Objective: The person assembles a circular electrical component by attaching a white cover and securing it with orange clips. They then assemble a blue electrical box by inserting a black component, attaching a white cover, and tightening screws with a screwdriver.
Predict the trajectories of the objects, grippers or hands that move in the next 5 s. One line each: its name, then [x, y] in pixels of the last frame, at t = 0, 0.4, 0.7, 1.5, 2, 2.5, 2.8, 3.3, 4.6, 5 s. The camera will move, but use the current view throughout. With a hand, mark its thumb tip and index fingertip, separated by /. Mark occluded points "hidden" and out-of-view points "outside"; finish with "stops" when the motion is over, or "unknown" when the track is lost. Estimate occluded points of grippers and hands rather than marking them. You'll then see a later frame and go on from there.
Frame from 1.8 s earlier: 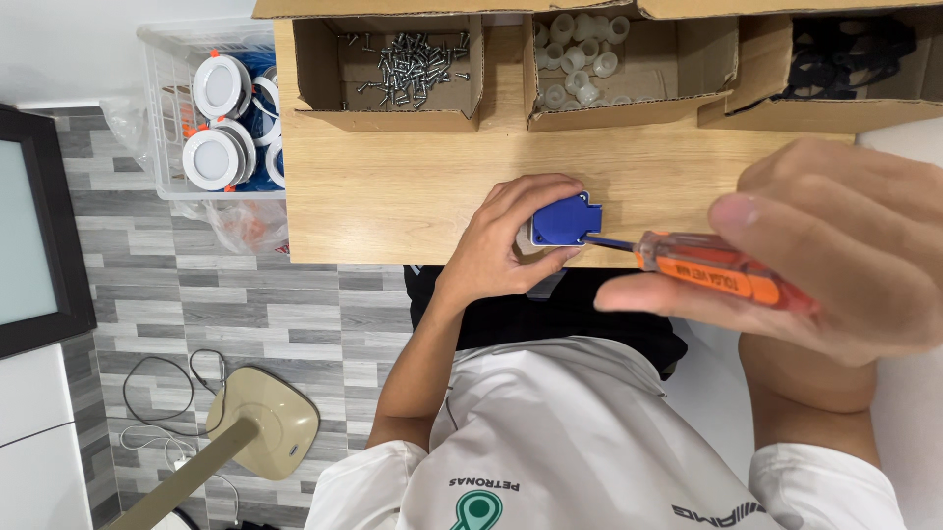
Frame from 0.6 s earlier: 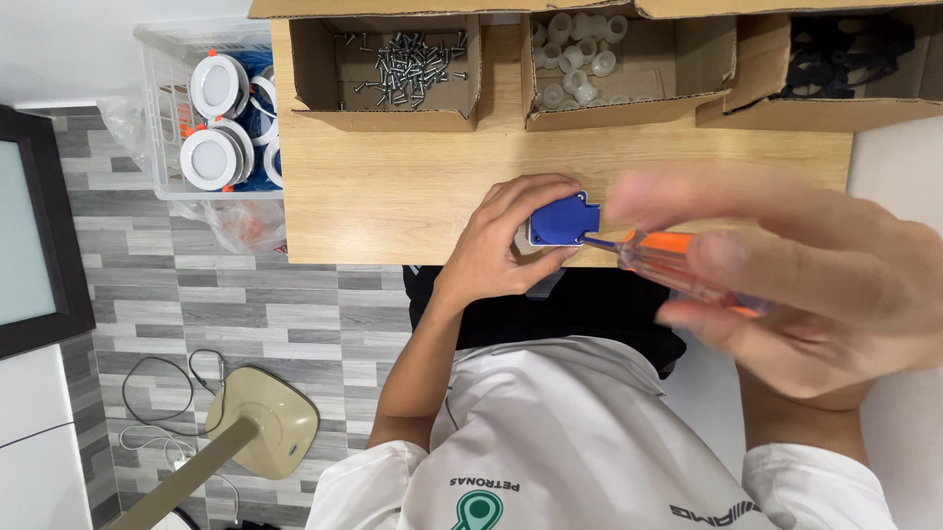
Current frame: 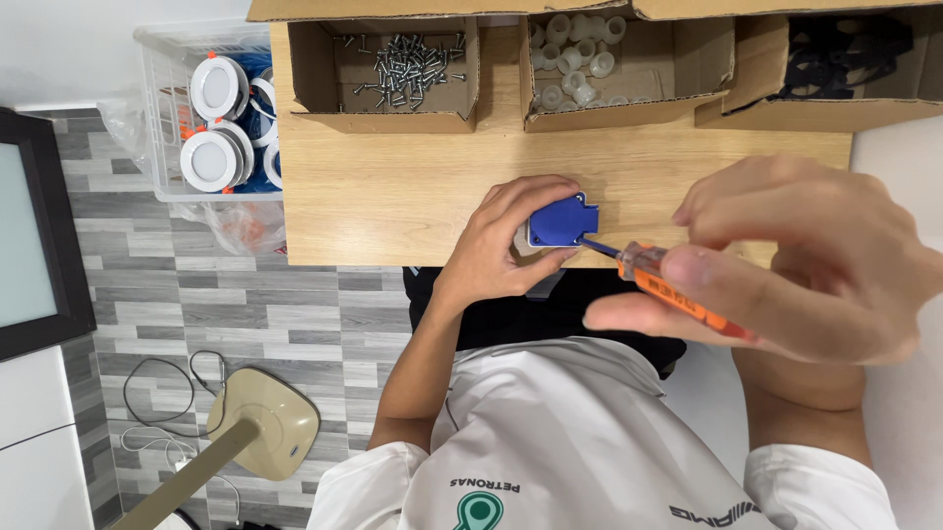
orange-handled screwdriver: [651, 269] [661, 276] [662, 254] [655, 249] [658, 258] [679, 235] [730, 249] [468, 53] [539, 139] [663, 243]
small silver screw: hidden hidden hidden hidden hidden hidden hidden hidden [381, 86] [444, 166]
left hand: [578, 250]/[575, 190] [578, 249]/[575, 188] [578, 249]/[574, 189] [580, 247]/[573, 187] [580, 246]/[570, 187] [580, 224]/[556, 172] [577, 226]/[553, 173] [568, 240]/[556, 182] [568, 247]/[547, 182] [476, 220]/[460, 176]
right hand: [598, 298]/[680, 256] [693, 300]/[642, 241] [613, 304]/[708, 243] [642, 285]/[693, 214] [711, 260]/[643, 243] [691, 257]/[666, 217] [722, 272]/[774, 242] [484, 74]/[505, 48] [564, 164]/[623, 170] [711, 280]/[804, 297]

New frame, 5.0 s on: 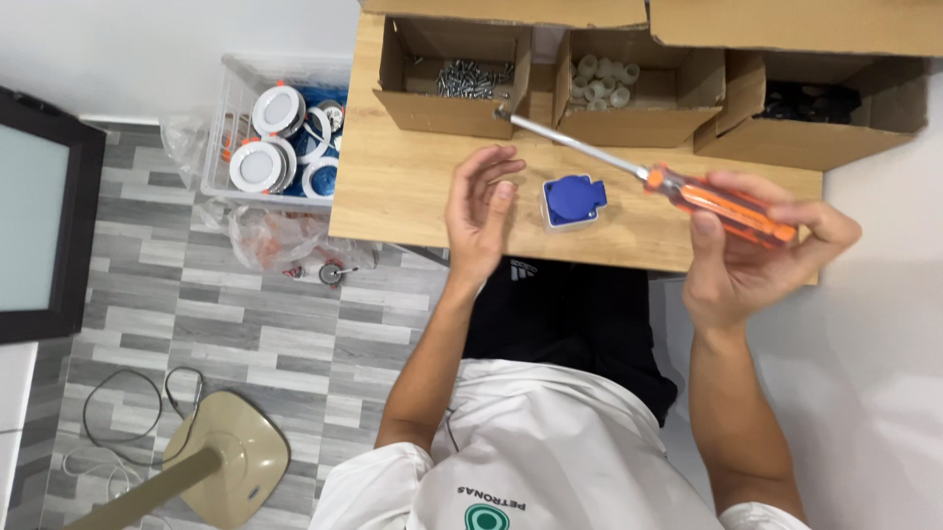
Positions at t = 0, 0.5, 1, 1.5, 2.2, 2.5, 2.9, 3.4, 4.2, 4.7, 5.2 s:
orange-handled screwdriver: [666, 183] [664, 281] [662, 295] [650, 293] [645, 273] [613, 275] [552, 269] [491, 190] [547, 158] [565, 157] [563, 146]
small silver screw: [502, 113] [498, 244] [499, 264] [505, 274] [512, 280] [536, 296] [542, 267] [552, 207] hidden hidden hidden
left hand: [510, 187]/[501, 151] [502, 255]/[500, 224] [504, 266]/[504, 259] [507, 280]/[508, 271] [515, 289]/[520, 283] [548, 314]/[550, 270] [560, 292]/[554, 231] [518, 225]/[465, 145] [561, 181]/[550, 116] [555, 174]/[588, 107] [595, 167]/[596, 89]
right hand: [704, 211]/[775, 218] [709, 297]/[766, 293] [708, 310]/[767, 307] [692, 313]/[732, 305] [683, 287]/[693, 271] [623, 286]/[621, 252] [549, 287]/[564, 214] [560, 233]/[569, 173] [563, 234]/[567, 176] [561, 233]/[563, 184] [563, 234]/[565, 175]

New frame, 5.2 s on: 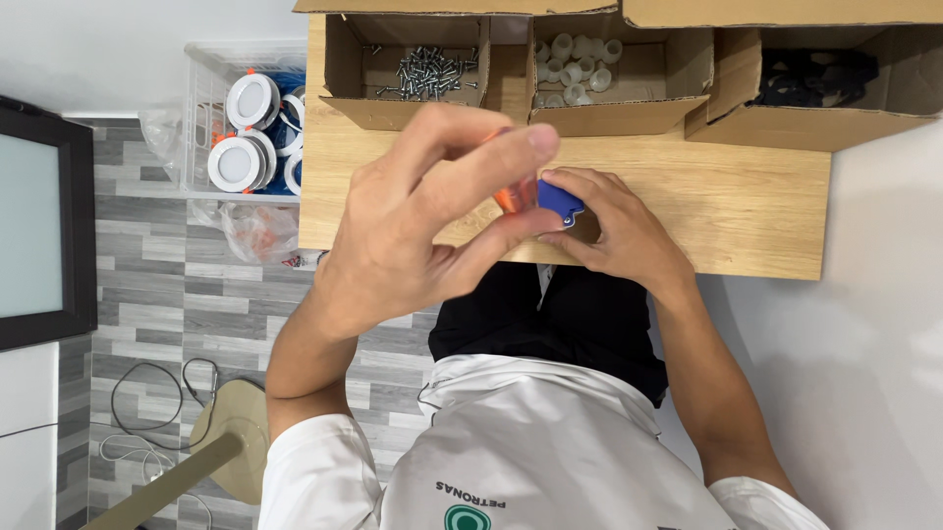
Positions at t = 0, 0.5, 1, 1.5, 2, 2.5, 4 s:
orange-handled screwdriver: [513, 191] [516, 185] [525, 209] [536, 208] [534, 208] [537, 208] [542, 217]
left hand: [556, 205]/[539, 133] [569, 201]/[543, 123] [530, 225]/[548, 151] [531, 211]/[551, 158] [560, 216]/[548, 155] [567, 228]/[547, 156] [524, 205]/[552, 173]

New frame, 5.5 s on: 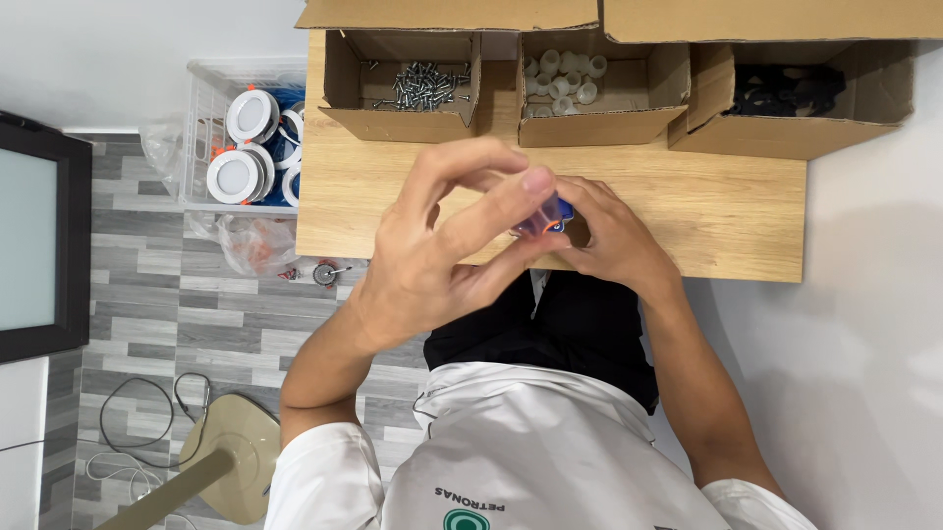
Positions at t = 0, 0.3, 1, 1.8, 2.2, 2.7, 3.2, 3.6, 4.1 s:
left hand: [558, 223]/[539, 179] [529, 207]/[537, 167] [522, 210]/[539, 164] [566, 223]/[539, 164] [530, 212]/[540, 164] [521, 211]/[547, 166] [515, 207]/[544, 161] [558, 218]/[552, 156] [560, 219]/[543, 166]
right hand: [545, 240]/[541, 183] [539, 240]/[541, 190] [542, 240]/[543, 176] [546, 237]/[541, 182] [541, 239]/[538, 192] [537, 239]/[548, 208] [534, 239]/[542, 206] [546, 240]/[544, 192] [546, 237]/[545, 196]

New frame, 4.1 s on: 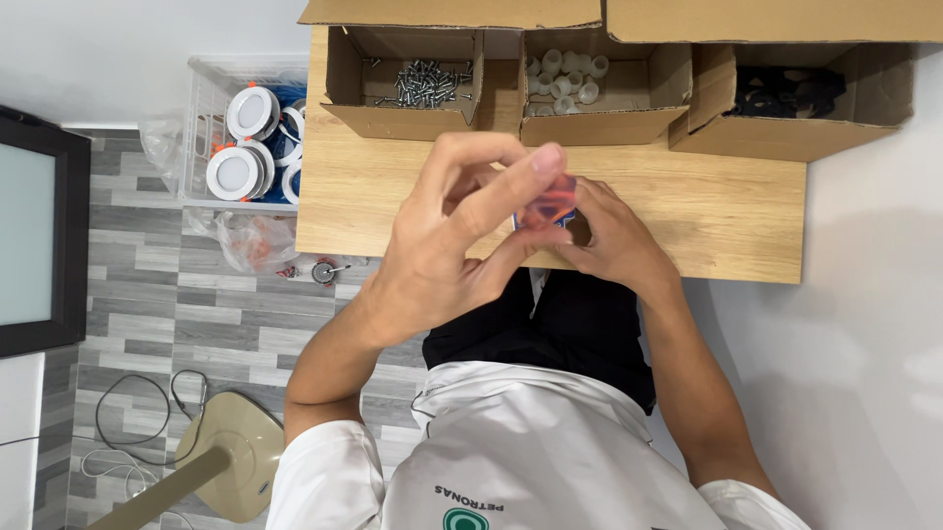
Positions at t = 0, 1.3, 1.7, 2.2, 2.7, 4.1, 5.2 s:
orange-handled screwdriver: [547, 203] [533, 206] [554, 265] [365, 333] [296, 44] [420, 240] [430, 232]
blue and white electrical box: [563, 219] [559, 217] [539, 207] [540, 216] [539, 215] [540, 207] [540, 207]
left hand: [562, 217]/[547, 163] [524, 226]/[524, 164] [562, 281]/[570, 237] [417, 298]/[436, 271] [319, 47]/[231, 44] [420, 246]/[282, 256] [428, 236]/[312, 242]
right hand: [547, 237]/[546, 196] [535, 242]/[545, 187] [559, 235]/[540, 184] [543, 244]/[544, 187] [538, 247]/[540, 186] [571, 217]/[593, 182] [594, 200]/[592, 198]

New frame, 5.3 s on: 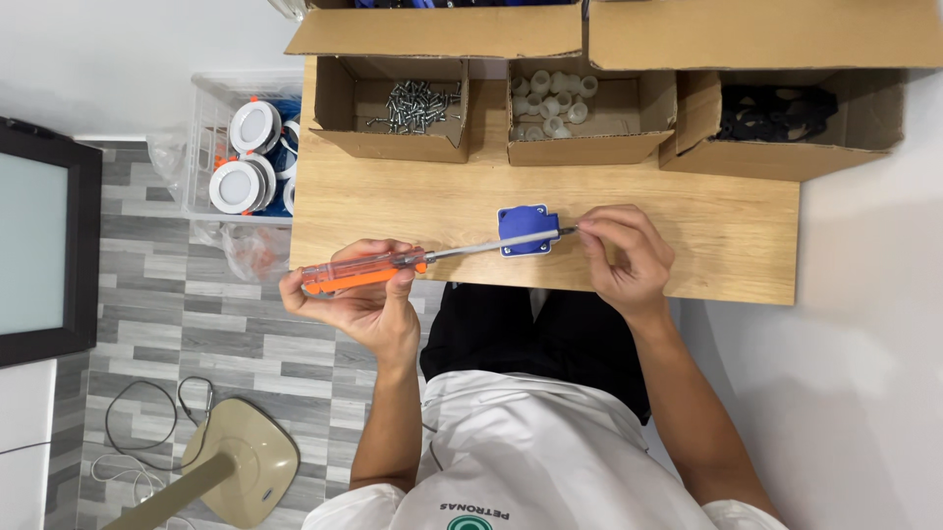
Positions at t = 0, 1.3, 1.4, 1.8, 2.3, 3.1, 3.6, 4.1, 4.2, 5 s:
orange-handled screwdriver: [413, 259] [414, 259] [414, 265] [407, 280] [303, 277] [440, 219] [501, 218] [458, 201] [467, 197] [486, 217]
blue and white electrical box: [526, 230] [526, 230] [526, 230] [526, 230] [526, 234] [543, 241] stops
small silver screw: [578, 228] [574, 245] [577, 246] [567, 262] [460, 226] [486, 270] [491, 269] [496, 268] [498, 268] hidden
left hand: [410, 261]/[296, 269] [412, 256]/[300, 263] [413, 255]/[299, 264] [410, 271]/[291, 274] [311, 285]/[120, 329] [488, 251]/[391, 195] [513, 244]/[477, 186] [548, 233]/[464, 138] [533, 210]/[437, 165] [500, 241]/[488, 191]
right hand: [582, 223]/[580, 224] [575, 236]/[571, 245] [576, 237]/[573, 247] [569, 256]/[569, 259] [495, 274]/[530, 207] [535, 268]/[529, 218] stops

